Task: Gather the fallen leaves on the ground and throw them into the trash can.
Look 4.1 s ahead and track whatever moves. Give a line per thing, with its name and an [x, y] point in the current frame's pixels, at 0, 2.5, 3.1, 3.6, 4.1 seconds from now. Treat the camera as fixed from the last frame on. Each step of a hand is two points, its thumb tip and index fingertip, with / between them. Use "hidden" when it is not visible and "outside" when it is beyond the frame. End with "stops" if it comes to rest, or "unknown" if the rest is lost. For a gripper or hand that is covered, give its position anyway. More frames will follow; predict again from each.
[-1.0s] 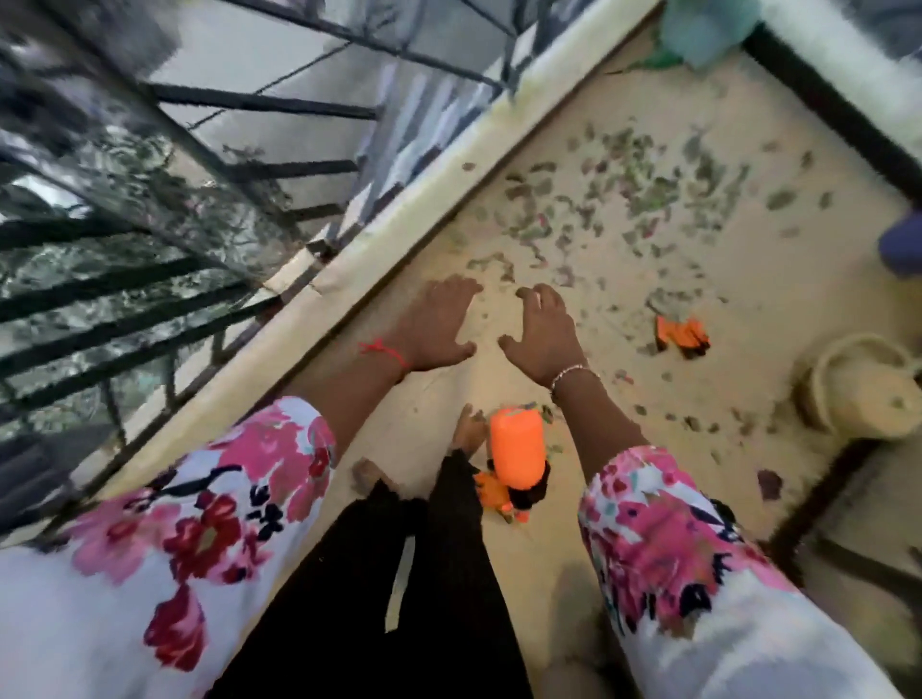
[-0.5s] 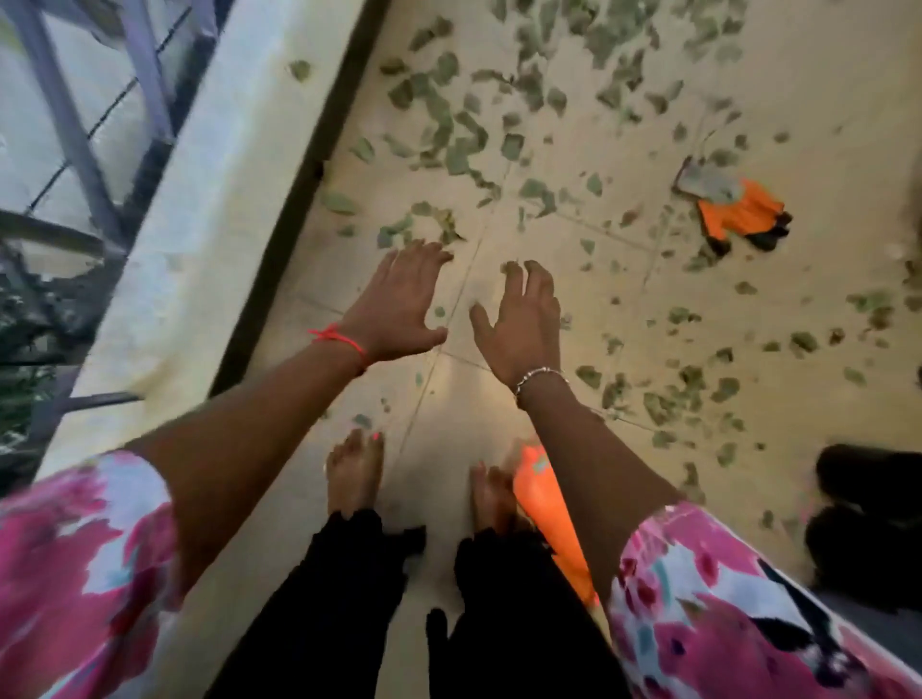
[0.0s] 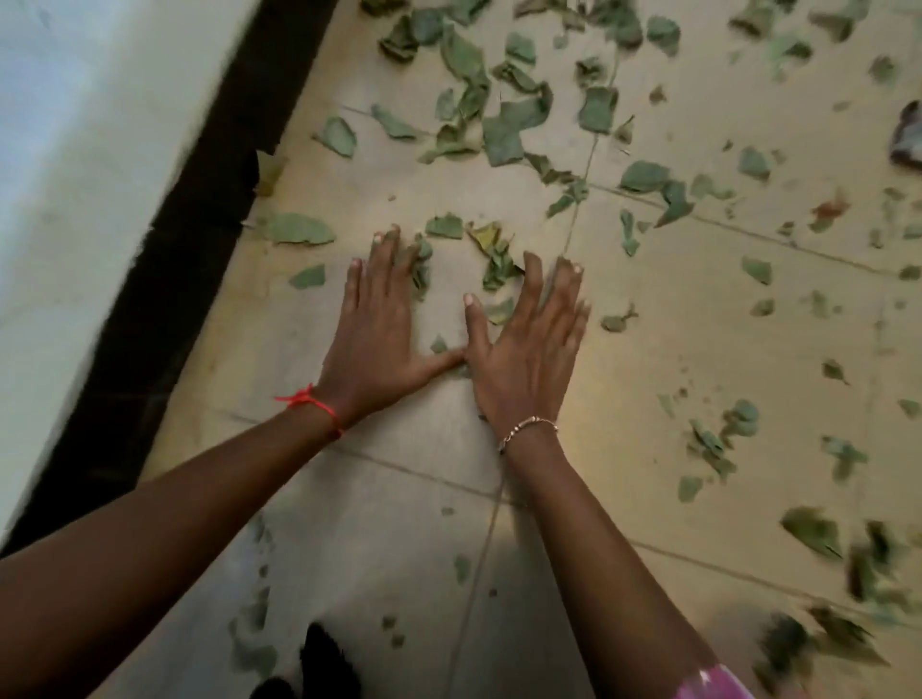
left hand: [476, 347]/[413, 234] outside/[402, 695] [383, 417]/[356, 349] [507, 416]/[488, 336] [512, 404]/[493, 325]
right hand: [473, 295]/[534, 255] [307, 425]/[300, 367] [417, 383]/[422, 322] [617, 444]/[701, 441] [737, 463]/[811, 496]

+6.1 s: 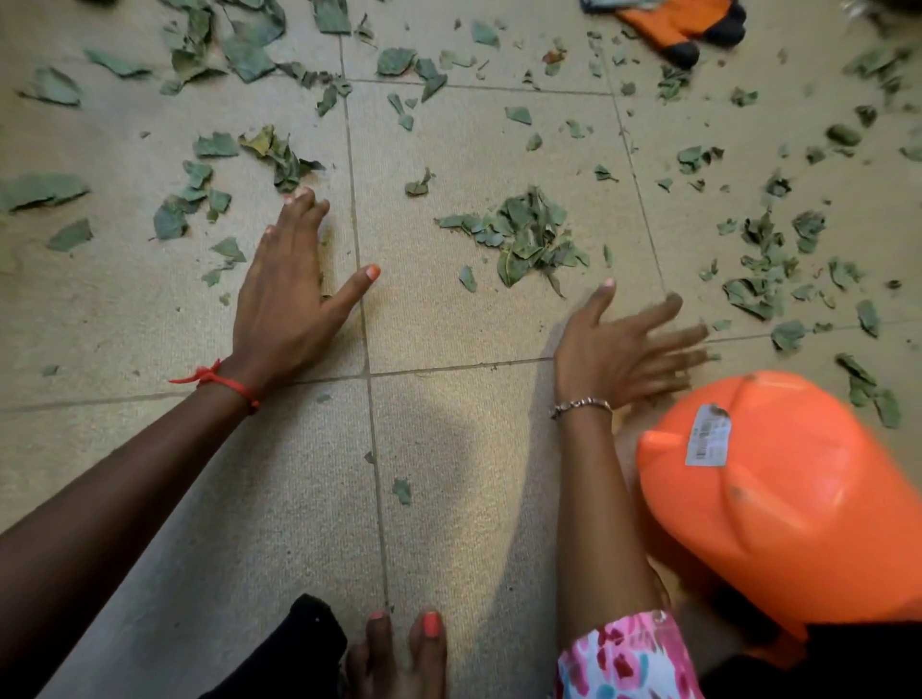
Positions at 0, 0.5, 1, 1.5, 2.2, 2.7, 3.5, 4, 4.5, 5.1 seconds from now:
large bunch of green leaves: [521, 235] [458, 212] [326, 220] [254, 161] [190, 163] [204, 163] [185, 128] [232, 135] [240, 138] [235, 123]
left hand: [371, 264]/[320, 195] [367, 260]/[317, 192] [315, 238]/[285, 189] [153, 207]/[98, 169] [85, 137]/outside [125, 99]/[97, 73] [112, 76]/[141, 72] outside [121, 13]/outside outside
right hand: [611, 289]/[670, 303] [482, 172]/[516, 156] [369, 171]/[371, 147] [193, 219]/[277, 114] [175, 153]/[200, 77] [174, 154]/[208, 85] [132, 162]/[179, 58] [326, 73]/[383, 39] outside outside

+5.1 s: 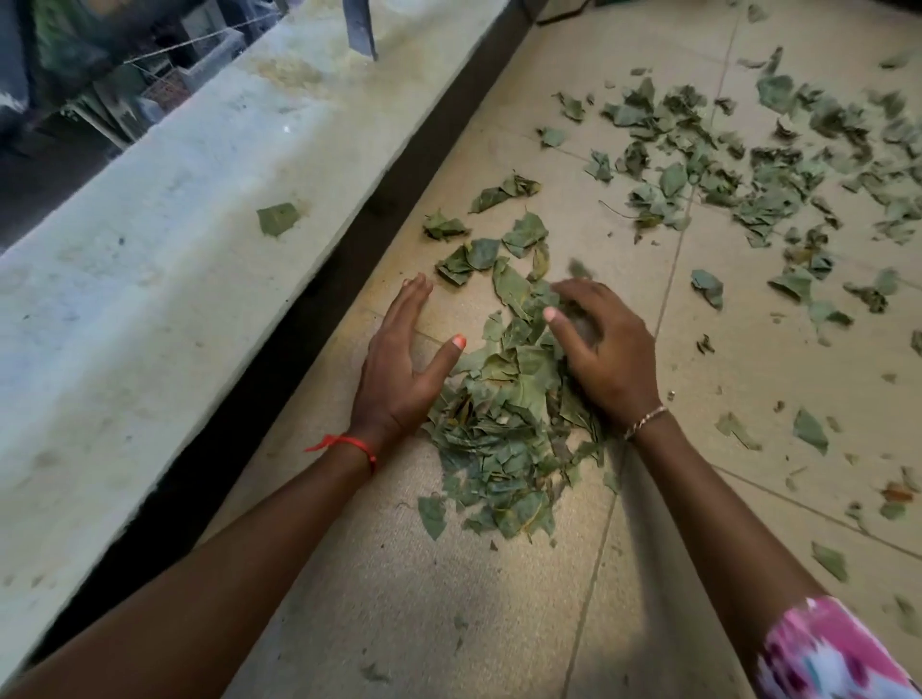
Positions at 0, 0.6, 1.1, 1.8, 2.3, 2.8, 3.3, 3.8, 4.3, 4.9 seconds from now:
large bunch of green leaves: [504, 421] [505, 423] [501, 422] [506, 413] [500, 424] [485, 433] [485, 428] [476, 434] [472, 455] [534, 458]
left hand: [462, 333]/[431, 273] [451, 326]/[415, 269] [451, 324]/[413, 266] [453, 323]/[411, 266] [444, 319]/[411, 271] [432, 276]/[398, 217] [466, 315]/[447, 271] [443, 318]/[478, 331] [492, 364]/[523, 355] [520, 386]/[567, 400]
right hand: [552, 304]/[554, 281] [446, 266]/[458, 248] [439, 264]/[446, 234] [482, 202]/[492, 181] [476, 294]/[449, 283] [483, 406]/[490, 335] [515, 365]/[526, 312] [517, 330]/[479, 345] [499, 391]/[510, 356] [562, 409]/[543, 392]

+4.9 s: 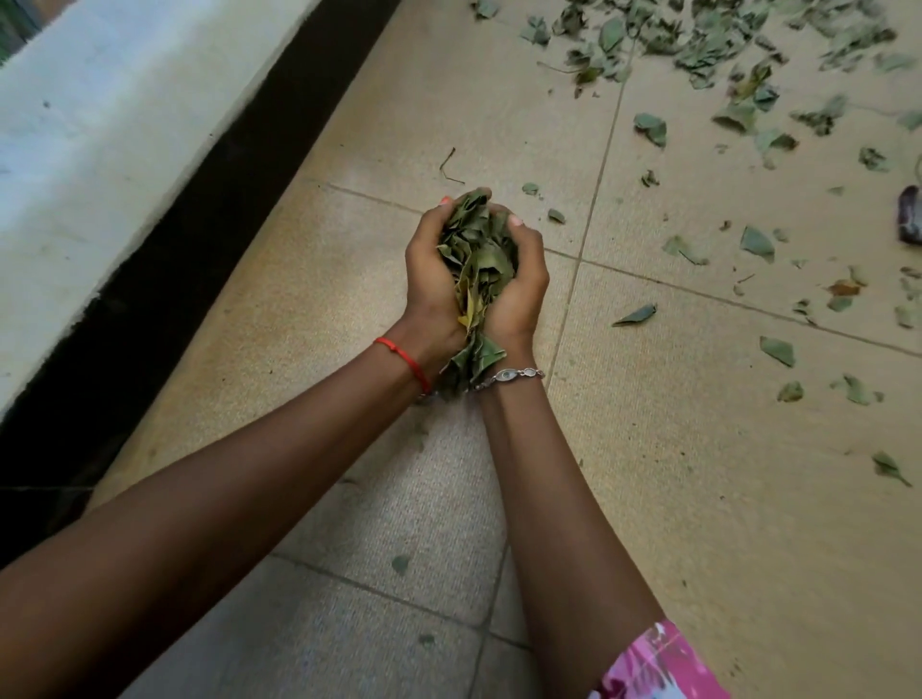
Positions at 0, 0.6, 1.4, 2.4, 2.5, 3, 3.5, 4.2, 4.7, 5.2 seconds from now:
large bunch of green leaves: [475, 274] hidden hidden hidden hidden outside outside outside hidden hidden

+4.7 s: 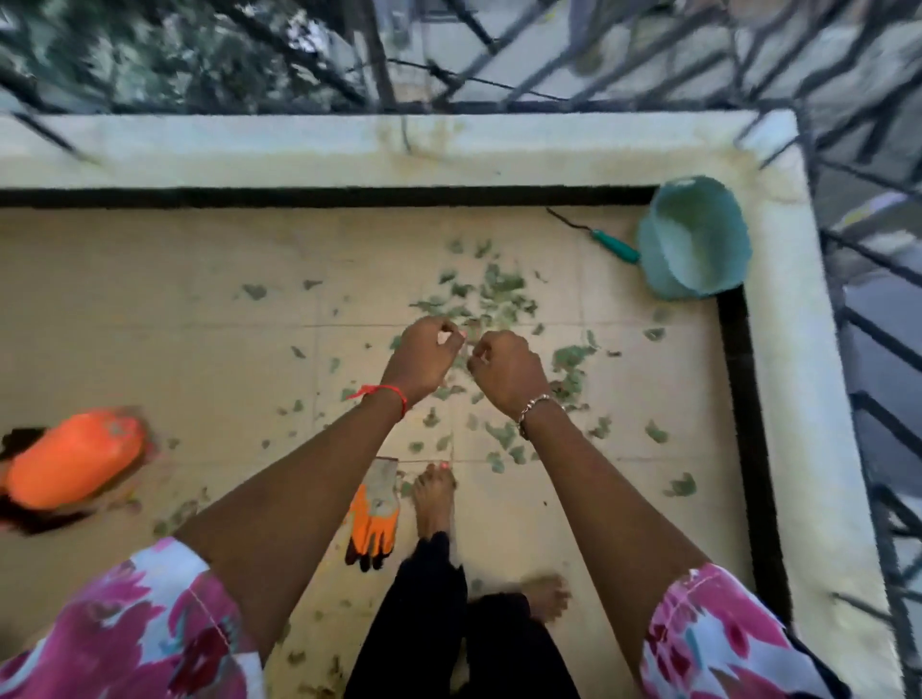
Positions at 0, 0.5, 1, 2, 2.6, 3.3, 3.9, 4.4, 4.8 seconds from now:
small bunch of green leaves: hidden hidden hidden hidden hidden hidden [263, 290] [320, 290] [292, 331]
left hand: [462, 331]/[458, 337] [292, 390]/[253, 351] [234, 427]/[188, 391] [93, 224]/[96, 172] [98, 208]/[140, 166] [137, 271]/[197, 246] [238, 294]/[299, 268] [279, 307]/[342, 288] [268, 347]/[316, 332]
right hand: [472, 356]/[475, 359] [304, 400]/[310, 350] [247, 429]/[251, 379] [116, 230]/[153, 204] [129, 219]/[177, 211] [148, 271]/[196, 282] [255, 285]/[294, 296] [324, 288]/[348, 298] [267, 402]/[269, 429]

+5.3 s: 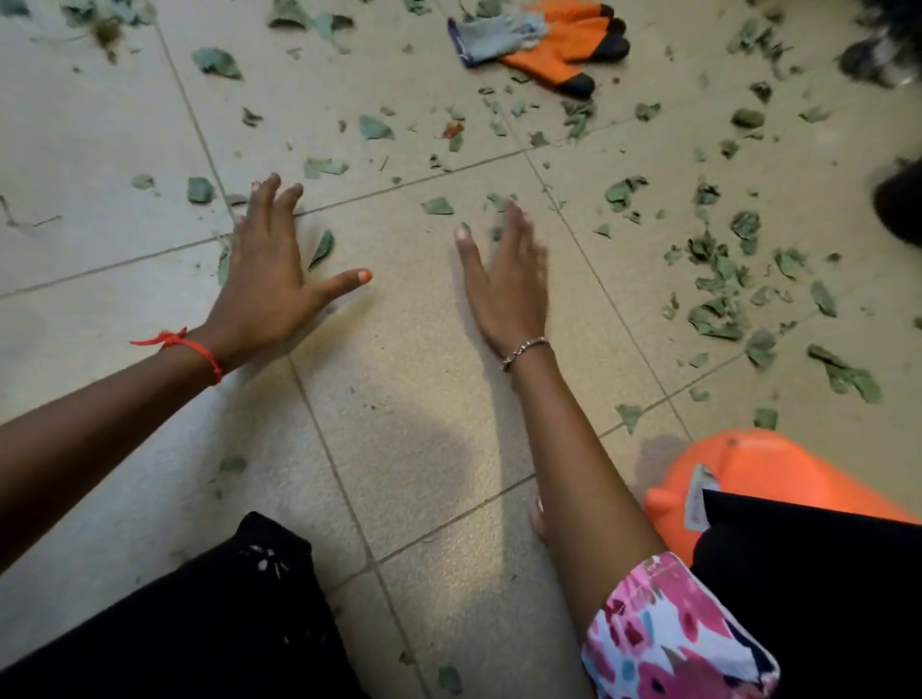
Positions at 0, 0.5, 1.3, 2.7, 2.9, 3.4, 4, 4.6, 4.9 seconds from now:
small bunch of green leaves: [238, 259] [244, 253] [667, 236] [424, 224] [347, 209] [294, 198] [260, 196] [232, 150] [237, 148]
left hand: [369, 273]/[295, 179] [390, 260]/[337, 173] [416, 262]/[379, 174] [269, 167]/[216, 121] [245, 172]/[209, 133] [180, 154]/[181, 121] [121, 142]/[142, 124] [85, 209]/outside [173, 196]/[167, 149]
right hand: [463, 230]/[511, 198] [561, 196]/[610, 179] [611, 237]/[656, 236] [383, 103]/[413, 90] [290, 116]/[292, 120] [239, 168]/[294, 131] [169, 267]/[256, 153] [154, 162]/[210, 96] [171, 148]/[219, 105]

